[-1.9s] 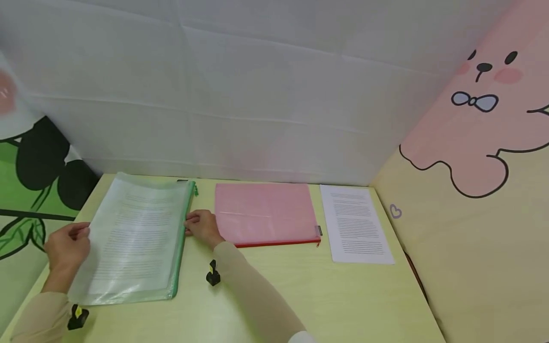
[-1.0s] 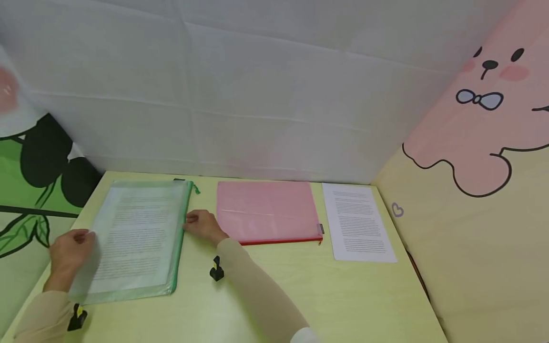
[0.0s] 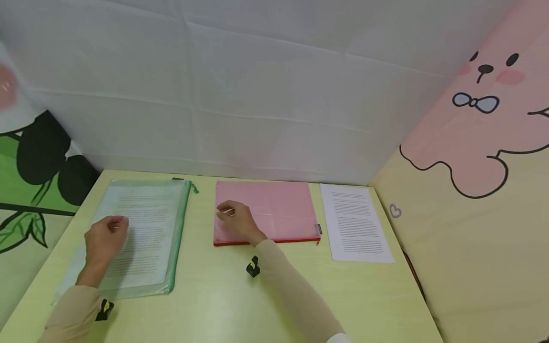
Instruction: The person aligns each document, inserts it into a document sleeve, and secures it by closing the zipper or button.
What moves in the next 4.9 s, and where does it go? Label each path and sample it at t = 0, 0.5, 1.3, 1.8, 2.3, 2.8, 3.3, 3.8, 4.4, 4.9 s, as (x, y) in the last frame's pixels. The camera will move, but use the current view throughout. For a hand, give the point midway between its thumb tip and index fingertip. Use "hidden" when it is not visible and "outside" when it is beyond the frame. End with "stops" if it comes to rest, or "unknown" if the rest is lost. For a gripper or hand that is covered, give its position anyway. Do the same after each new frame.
pink sleeve with red zipper: (266, 212) (266, 212) (266, 212) (266, 212) (266, 212) (265, 213) (266, 215) (263, 221) (255, 230) (249, 235)
left hand: (117, 220) (145, 216) (188, 221) (200, 230) (205, 234) (206, 235) (208, 237) (210, 252) (214, 276) (218, 286)
right hand: (211, 211) (238, 208) (280, 210) (300, 216) (308, 225) (309, 226) (310, 224) (309, 220) (303, 213) (298, 212)

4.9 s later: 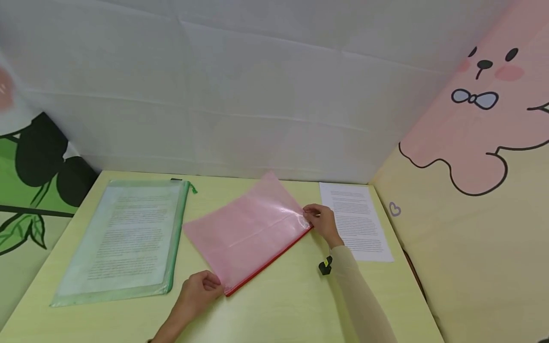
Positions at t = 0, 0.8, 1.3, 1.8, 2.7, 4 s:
left hand: (216, 286) (214, 274) (224, 257) (230, 246) (248, 224) (287, 202)
right hand: (296, 211) (304, 222) (303, 226) (302, 219) (300, 211) (295, 209)

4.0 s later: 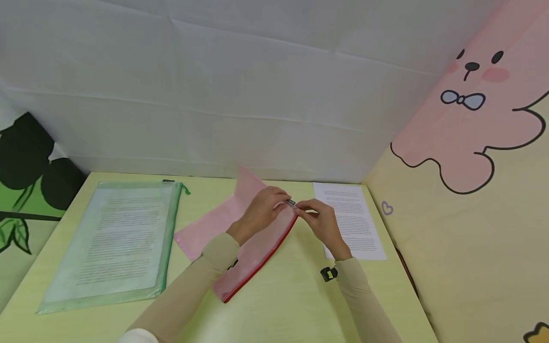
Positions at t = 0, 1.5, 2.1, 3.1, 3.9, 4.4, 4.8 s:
pink sleeve with red zipper: (243, 237) (252, 255) (252, 260) (252, 262) (258, 266) (256, 268) (254, 270)

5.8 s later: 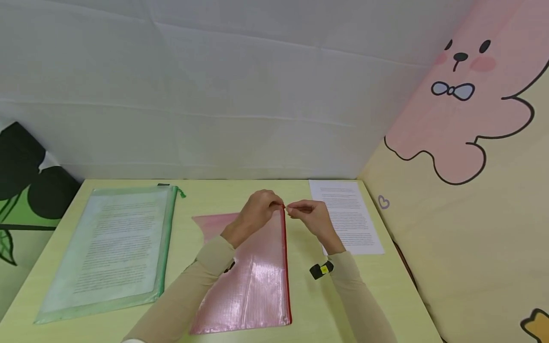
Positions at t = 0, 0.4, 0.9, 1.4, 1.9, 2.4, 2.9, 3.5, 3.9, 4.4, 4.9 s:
pink sleeve with red zipper: (244, 267) (244, 267) (244, 266) (245, 261) (248, 259) (249, 258) (252, 257) (255, 258) (252, 254) (248, 248) (243, 245)
left hand: (274, 205) (273, 206) (272, 205) (271, 202) (270, 200) (268, 200) (266, 196) (263, 195) (258, 191) (252, 185) (245, 181)
right hand: (280, 208) (280, 210) (279, 212) (280, 217) (282, 223) (284, 230) (289, 240) (292, 245) (294, 249) (300, 257) (304, 263)

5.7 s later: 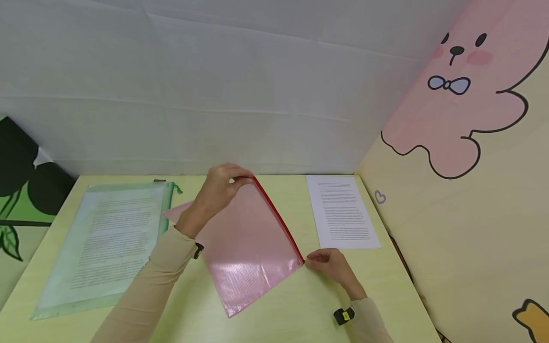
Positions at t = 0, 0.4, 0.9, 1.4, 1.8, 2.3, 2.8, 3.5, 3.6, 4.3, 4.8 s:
pink sleeve with red zipper: (241, 239) (242, 242) (243, 242) (248, 242) (253, 240) (254, 238) (246, 234) (242, 240) (242, 240) (244, 246) (244, 246)
left hand: (246, 181) (249, 185) (251, 187) (230, 178) (203, 197) (207, 226) (199, 221) (195, 225) (196, 226) (210, 217) (241, 219)
right hand: (299, 260) (286, 236) (272, 221) (277, 223) (284, 224) (287, 224) (276, 221) (271, 226) (271, 226) (283, 221) (310, 220)

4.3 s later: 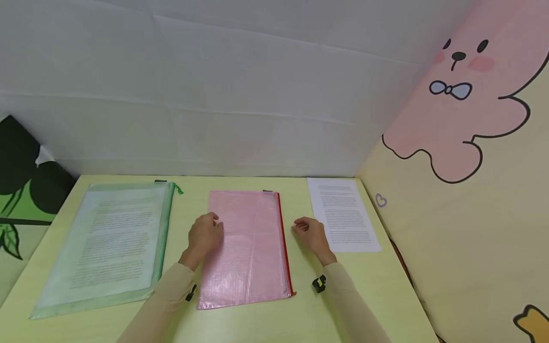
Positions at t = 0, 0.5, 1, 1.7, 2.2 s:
left hand: (212, 222) (244, 224) (268, 224) (289, 223) (302, 225)
right hand: (286, 225) (313, 224) (333, 223) (354, 224) (363, 227)

